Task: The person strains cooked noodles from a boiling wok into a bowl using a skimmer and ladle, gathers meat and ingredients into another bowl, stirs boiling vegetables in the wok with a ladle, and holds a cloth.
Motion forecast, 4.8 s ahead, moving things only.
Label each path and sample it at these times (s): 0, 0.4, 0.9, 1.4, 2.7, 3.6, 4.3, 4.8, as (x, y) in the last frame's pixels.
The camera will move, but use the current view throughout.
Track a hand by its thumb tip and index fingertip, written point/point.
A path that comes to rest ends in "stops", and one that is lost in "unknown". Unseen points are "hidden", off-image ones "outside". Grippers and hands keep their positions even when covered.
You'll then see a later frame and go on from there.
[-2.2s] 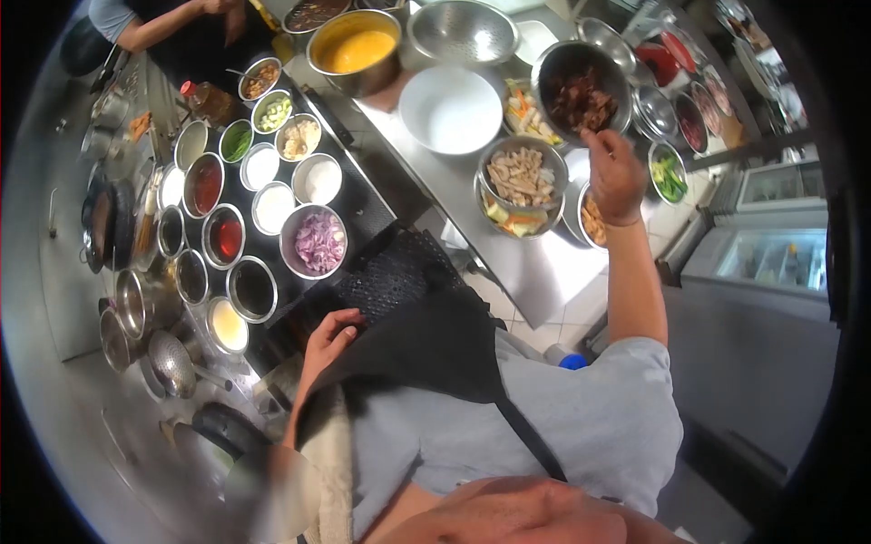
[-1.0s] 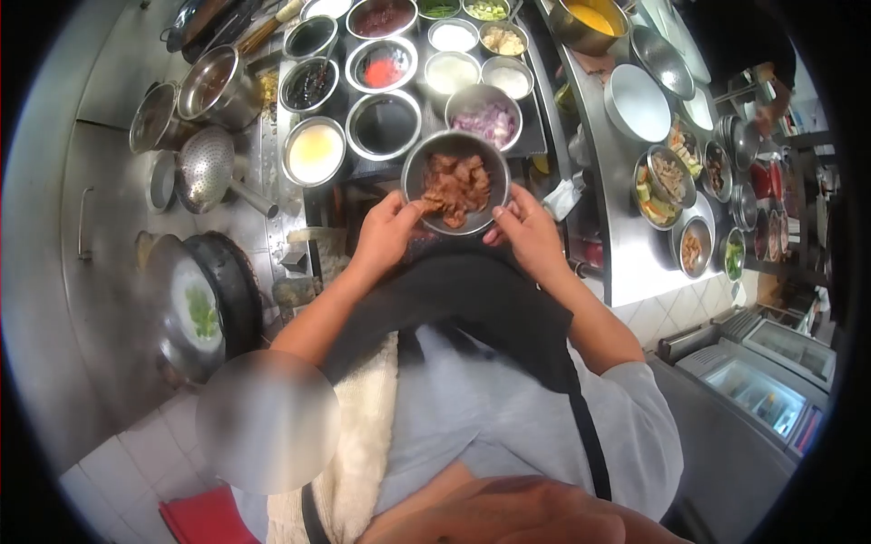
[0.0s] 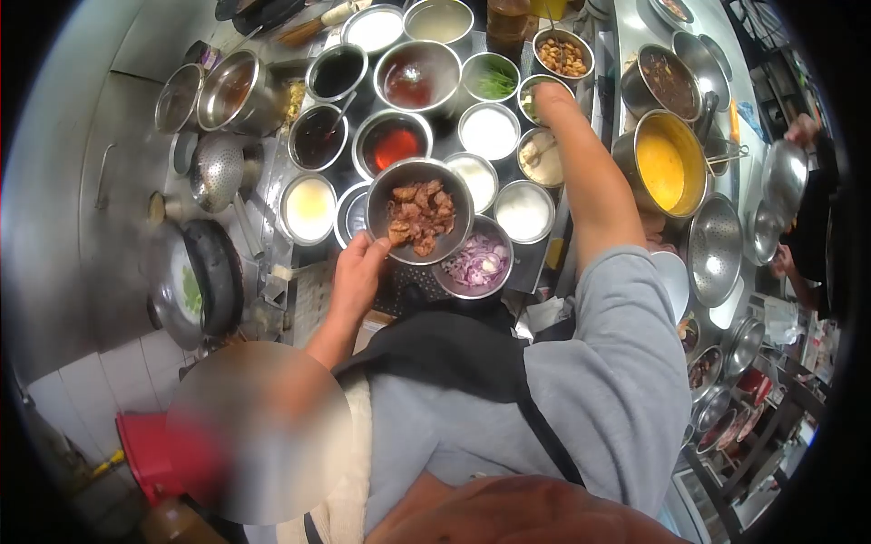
steel bowl of meat pieces: (421, 211) (473, 145) (499, 113) (477, 132) (578, 423) hidden hidden hidden
left hand: (384, 239)/(388, 245) (441, 164)/(444, 173) (471, 127)/(469, 139) (450, 150)/(447, 159) (414, 381)/(430, 371) (384, 396)/(400, 387) (275, 381)/(282, 379) (280, 389)/(279, 395)
right hand: (540, 95)/(537, 93) (561, 96)/(552, 88) (537, 60)/(538, 52) (537, 63)/(540, 59) (563, 450)/(561, 443) (416, 419)/(405, 401) (355, 336)/(366, 335) (335, 327)/(346, 323)

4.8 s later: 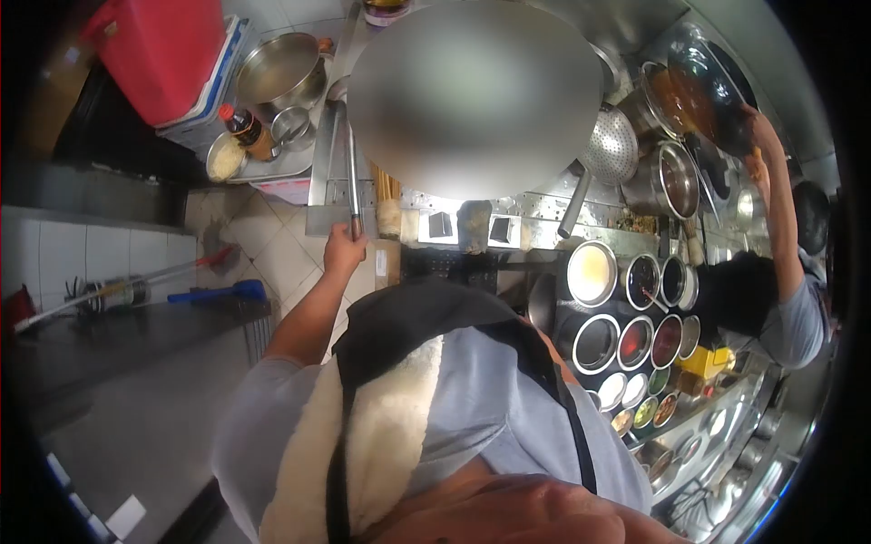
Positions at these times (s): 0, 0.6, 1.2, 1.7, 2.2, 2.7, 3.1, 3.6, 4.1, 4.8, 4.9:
long metal ladle with wooden handle: (350, 152) (355, 150) (353, 149) (346, 144) (466, 83) (521, 93) (509, 96) (511, 105) (546, 101) (567, 66) (566, 94)
left hand: (362, 235)/(344, 229) (370, 241)/(349, 240) (367, 237)/(359, 248) (362, 240)/(358, 237) (441, 263)/(438, 219) (361, 313)/(356, 310) (350, 320)/(344, 316) (355, 318)/(351, 311) (355, 307)/(350, 305) (358, 325)/(354, 325) (353, 323)/(349, 323)
right hand: (502, 327)/(495, 327) (511, 313)/(508, 310) (505, 314)/(505, 307) (503, 308)/(504, 300) (448, 179)/(463, 157) (527, 149)/(528, 144) (522, 150)/(521, 153) (543, 159)/(531, 157) (586, 158)/(567, 155) (575, 112)/(575, 120) (579, 157)/(577, 160)

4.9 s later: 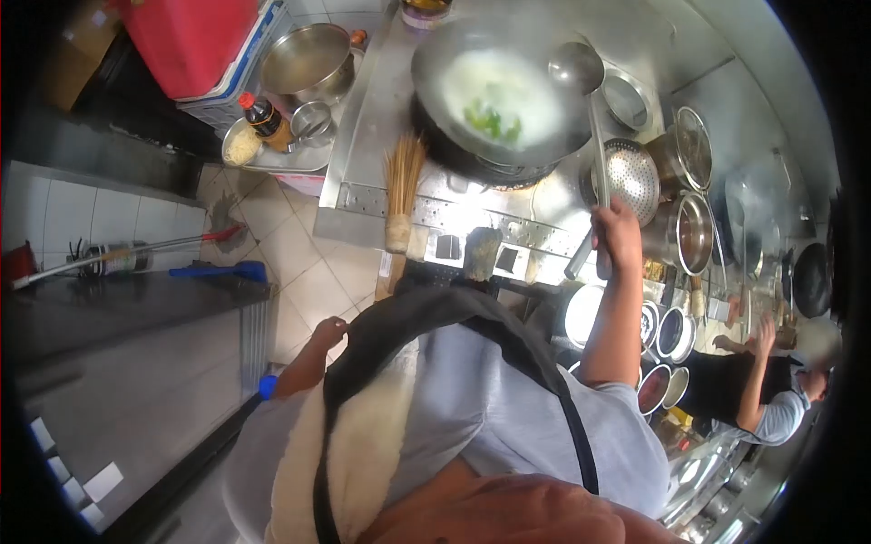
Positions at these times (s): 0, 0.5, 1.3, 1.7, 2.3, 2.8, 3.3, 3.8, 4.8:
long metal ladle with wooden handle: (597, 141) (582, 170) (535, 149) (531, 161) (585, 150) (541, 118) (569, 153) (555, 166) (587, 159)
left hand: (349, 327)/(345, 325) (362, 303)/(356, 301) (356, 312)/(351, 310) (356, 311)/(352, 307) (352, 307)/(348, 305) (353, 306)/(349, 306) (349, 306)/(343, 304) (350, 309)/(345, 307) (347, 318)/(343, 316)
right hand: (599, 208)/(596, 210) (590, 270)/(590, 252) (549, 239)/(558, 210) (544, 253)/(555, 221) (574, 248)/(590, 220) (560, 191)/(564, 165) (565, 226)/(568, 211) (566, 239)/(563, 239) (592, 227)/(590, 213)

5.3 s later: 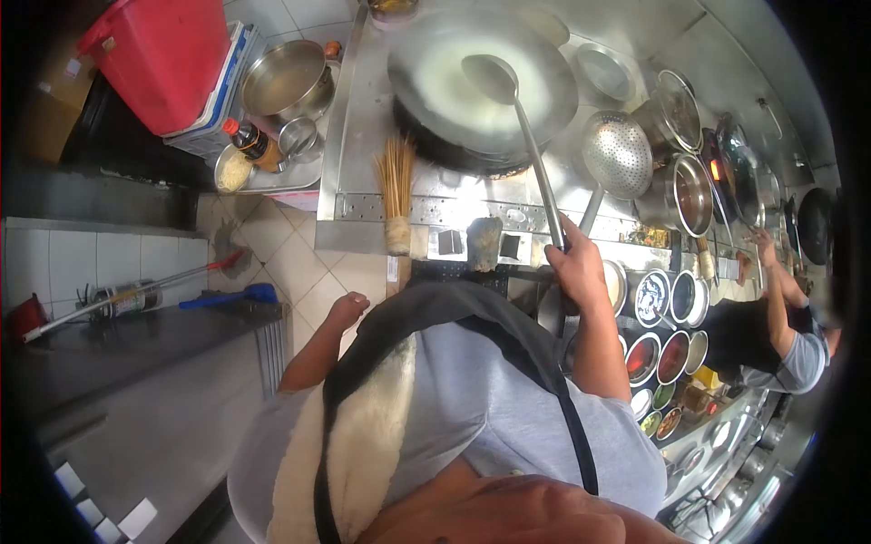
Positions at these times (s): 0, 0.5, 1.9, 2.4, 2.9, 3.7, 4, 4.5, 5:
long metal ladle with wooden handle: (531, 147) (424, 184) (462, 108) (467, 23) (414, 162) (422, 197) stops
left hand: (368, 303)/(364, 302) (358, 309)/(352, 307) (360, 321)/(357, 325) (365, 323)/(362, 319) (354, 308)/(350, 307) (374, 287)/(380, 288) (379, 304)/(400, 294) outside outside
right hand: (551, 250)/(559, 215) (491, 250)/(476, 218) (492, 138)/(474, 143) (495, 86)/(498, 59) (479, 235)/(472, 199) (463, 301)/(455, 286) (482, 316)/(458, 304) (444, 296)/(444, 285) (453, 296)/(448, 283)

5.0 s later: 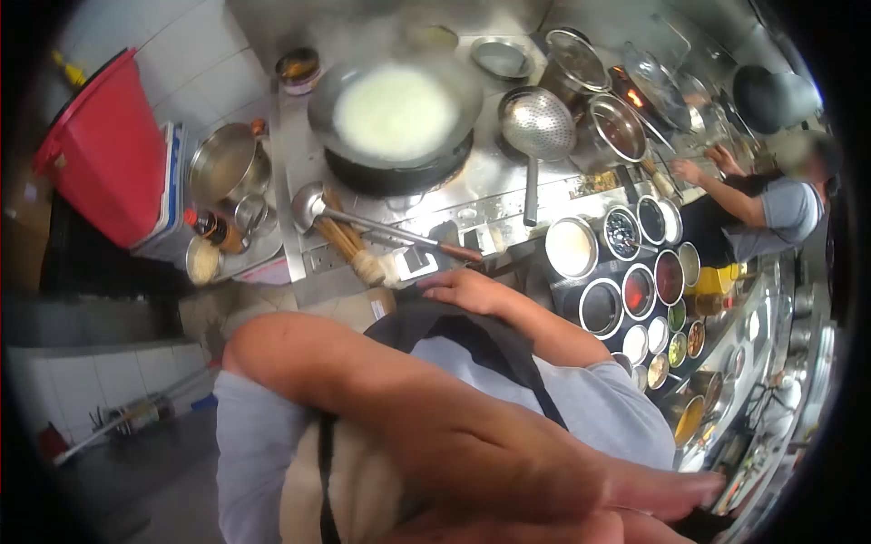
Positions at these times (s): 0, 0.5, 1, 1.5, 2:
right hand: (430, 294)/(422, 287) (438, 301)/(422, 295) (425, 307)/(404, 304) (424, 309)/(408, 301) (460, 295)/(440, 286)

